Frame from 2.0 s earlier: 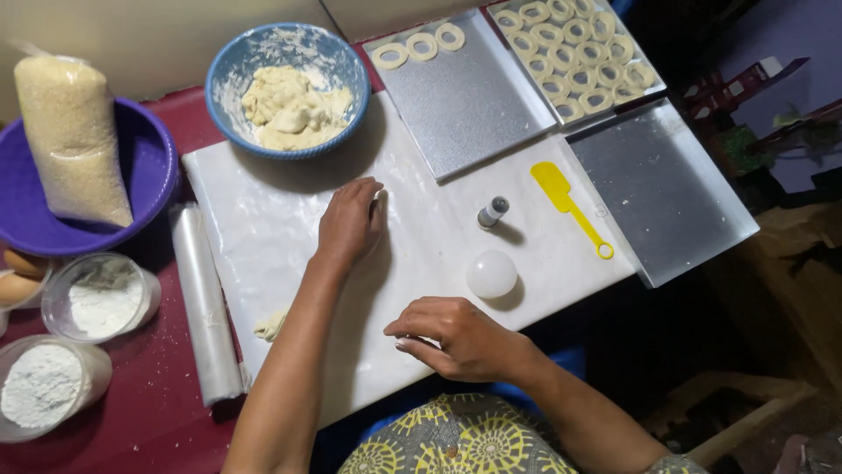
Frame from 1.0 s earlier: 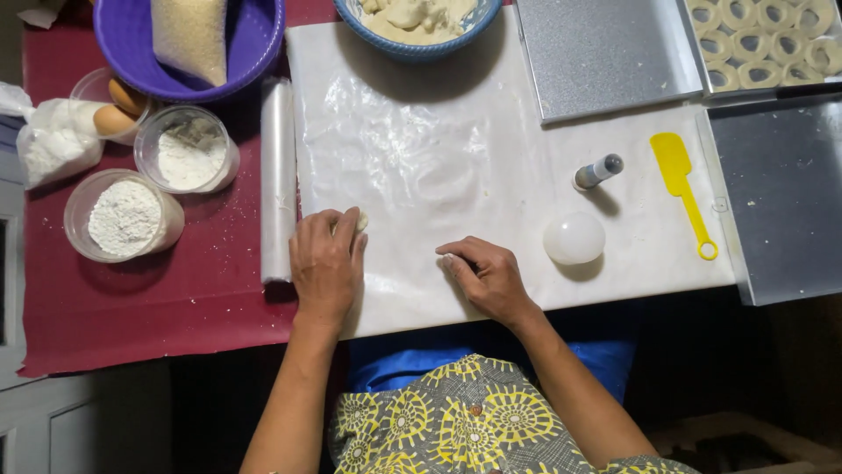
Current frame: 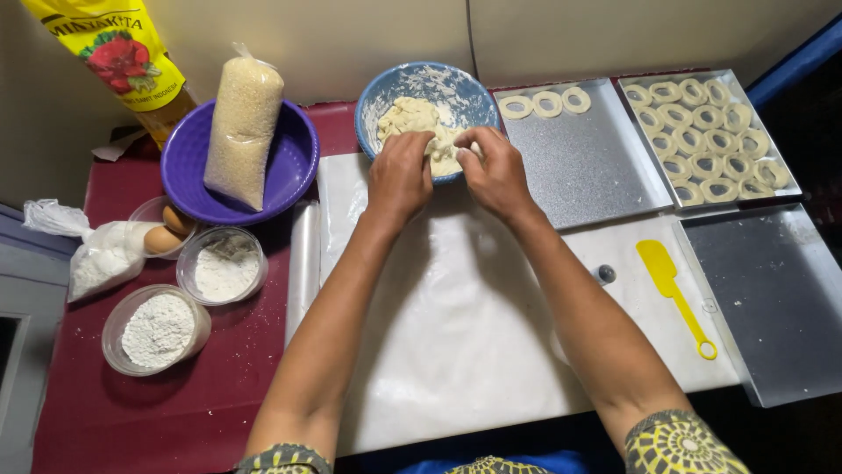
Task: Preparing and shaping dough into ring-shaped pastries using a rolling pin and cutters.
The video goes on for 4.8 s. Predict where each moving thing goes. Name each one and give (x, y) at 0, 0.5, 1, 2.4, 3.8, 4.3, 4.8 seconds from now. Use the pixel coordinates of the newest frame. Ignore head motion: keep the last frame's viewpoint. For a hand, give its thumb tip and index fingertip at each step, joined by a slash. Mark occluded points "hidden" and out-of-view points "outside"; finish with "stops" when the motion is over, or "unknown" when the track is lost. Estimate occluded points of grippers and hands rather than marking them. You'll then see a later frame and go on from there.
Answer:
small piece of dough: (432, 147) (434, 144) (437, 126) hidden hidden hidden hidden
left hand: (424, 161)/(431, 136) (424, 144)/(416, 137) (414, 140)/(412, 134) (462, 302)/(481, 271) (456, 312)/(494, 293) (446, 303)/(463, 268) (426, 301)/(451, 272)
right hand: (468, 147)/(466, 140) (440, 151)/(443, 140) (449, 132)/(449, 127) (443, 303)/(445, 247) (451, 294)/(451, 240) (438, 346)/(444, 266) (439, 367)/(436, 290)

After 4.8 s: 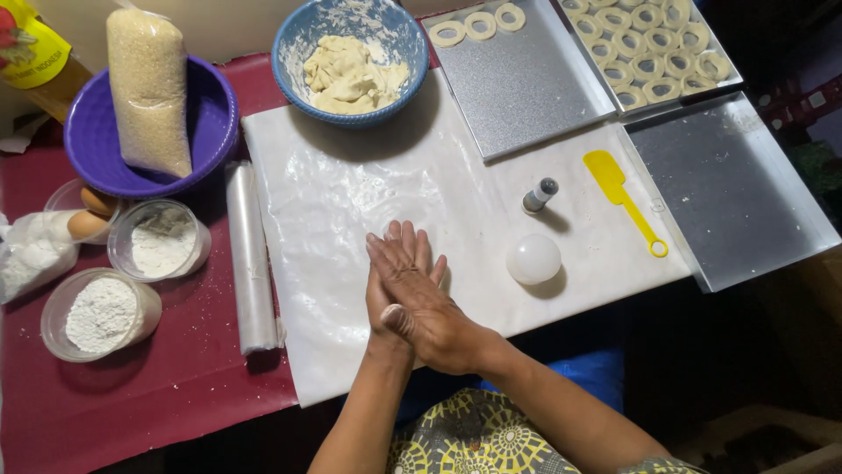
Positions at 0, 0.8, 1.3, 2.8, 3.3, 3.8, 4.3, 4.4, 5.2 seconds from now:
small piece of dough: hidden hidden (424, 281) hidden (404, 259) (410, 252) (395, 275) (415, 261) (424, 239)
left hand: (371, 252)/(398, 220) (360, 218)/(383, 188) (381, 255)/(408, 227) (357, 235)/(384, 208) (335, 222)/(365, 189) (382, 228)/(407, 199) (356, 221)/(386, 197) (355, 226)/(389, 199) (399, 240)/(413, 226)
right hand: (381, 312)/(374, 238) (393, 265)/(383, 201) (400, 232)/(402, 186) (388, 267)/(380, 205) (408, 229)/(390, 188) (407, 211)/(391, 170) (399, 274)/(383, 207) (415, 225)/(401, 180) (423, 251)/(422, 222)

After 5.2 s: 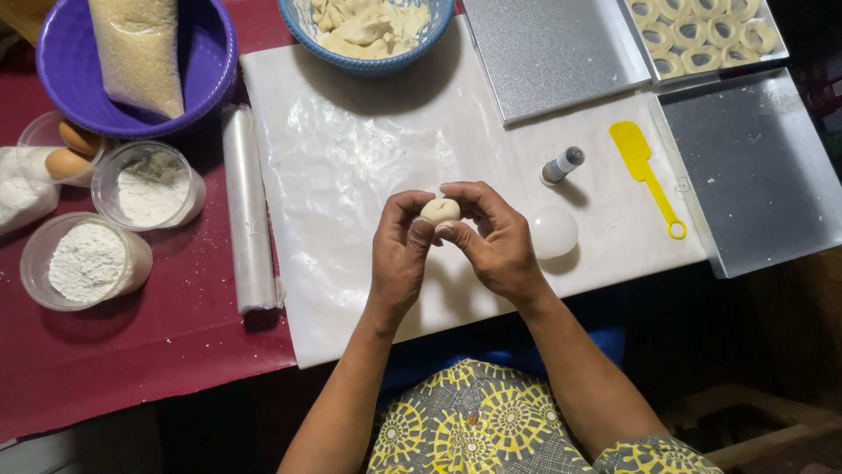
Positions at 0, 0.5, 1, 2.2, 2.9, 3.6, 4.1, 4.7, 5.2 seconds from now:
small piece of dough: (441, 212) (433, 216) (439, 223) (433, 223) (433, 236) (428, 230) (424, 237) (425, 226) (421, 232)
left hand: (414, 211)/(428, 195) (417, 219)/(441, 221) (429, 215)/(427, 226) (416, 205)/(420, 219) (415, 203)/(424, 220) (402, 204)/(413, 227) (396, 207)/(411, 220) (376, 226)/(408, 230) (377, 212)/(410, 229)
right hand: (441, 226)/(441, 193) (468, 200)/(443, 203) (435, 236)/(429, 226) (437, 229)/(422, 225) (438, 208)/(428, 225) (454, 202)/(433, 212) (444, 237)/(428, 231) (436, 203)/(429, 209) (443, 198)/(444, 221)

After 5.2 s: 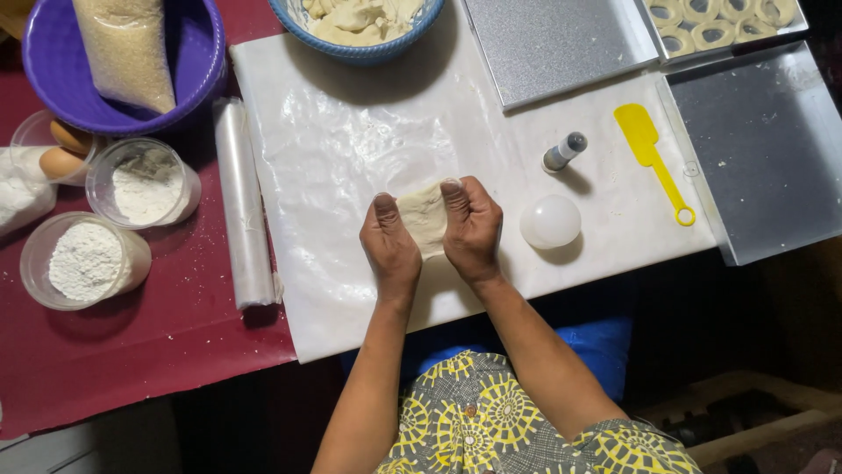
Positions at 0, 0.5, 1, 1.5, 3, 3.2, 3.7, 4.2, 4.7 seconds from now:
left hand: (377, 198)/(411, 216) (414, 188)/(416, 206) (384, 187)/(399, 199) (427, 211)/(427, 220) (419, 206)/(423, 209) (420, 207)/(423, 213) (403, 213)/(401, 198) (406, 196)/(413, 212) (410, 203)/(421, 214)
right hand: (444, 183)/(446, 207) (438, 193)/(430, 203) (422, 225)/(425, 219) (440, 221)/(431, 208) (449, 210)/(431, 212) (432, 207)/(430, 222) (434, 225)/(439, 208) (443, 199)/(436, 214) (440, 187)/(438, 213)

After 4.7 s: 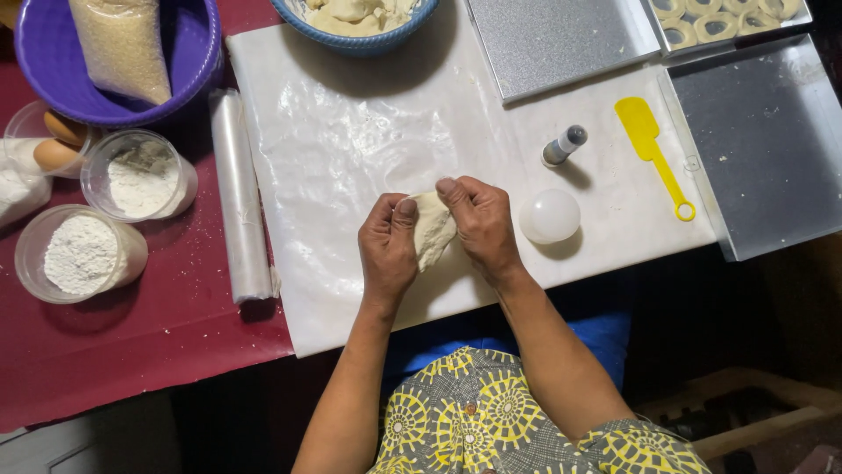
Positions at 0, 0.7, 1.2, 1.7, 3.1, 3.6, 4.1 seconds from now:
small piece of dough: (433, 226) (429, 216) (419, 221) (411, 198) (398, 184) stops
plastic-wrapped rolling pin: (241, 196) (241, 196) (241, 196) (241, 196) (234, 189) (306, 193) (379, 157)
left hand: (409, 200)/(420, 211) (409, 193)/(421, 215) (391, 187)/(407, 201) (394, 171)/(392, 176) (263, 218)/(210, 208) (298, 251)/(274, 216) (372, 187)/(373, 147)
right hand: (439, 185)/(437, 211) (437, 200)/(423, 184) (428, 191)/(415, 187) (420, 164)/(418, 168) (489, 204)/(485, 198) (485, 201)/(480, 195) (417, 98)/(424, 86)

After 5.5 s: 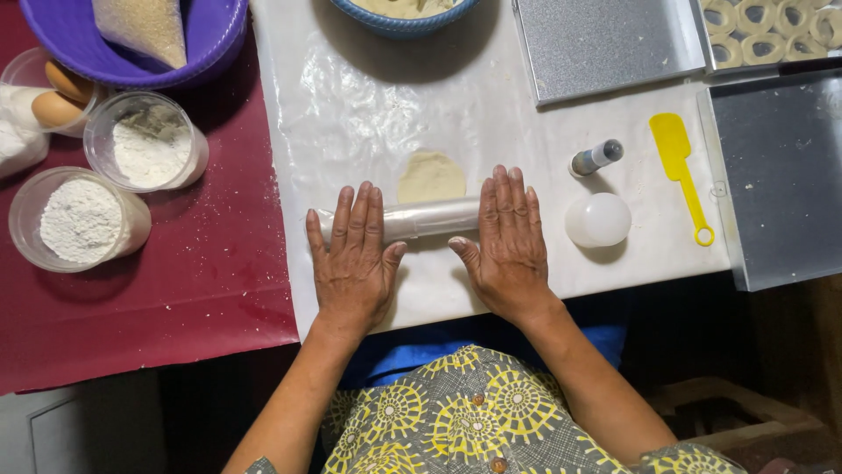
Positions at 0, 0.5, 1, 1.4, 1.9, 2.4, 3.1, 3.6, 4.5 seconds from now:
plastic-wrapped rolling pin: (421, 219) (419, 161) (417, 139) (421, 177) (425, 211) (427, 189) (435, 151) (400, 182) (407, 155)
left hand: (404, 245)/(374, 192) (393, 115)/(367, 68) (384, 82)/(351, 41) (401, 162)/(359, 109) (403, 232)/(374, 180) (381, 189)/(403, 149) (454, 105)/(449, 72) (399, 181)/(391, 124) (395, 185)/(371, 155)
right hand: (452, 240)/(490, 179) (441, 123)/(479, 76) (437, 87)/(473, 42) (445, 166)/(486, 106) (458, 239)/(492, 178) (480, 241)/(486, 200) (465, 161)/(497, 123) (413, 241)/(445, 174) (449, 149)/(440, 109)

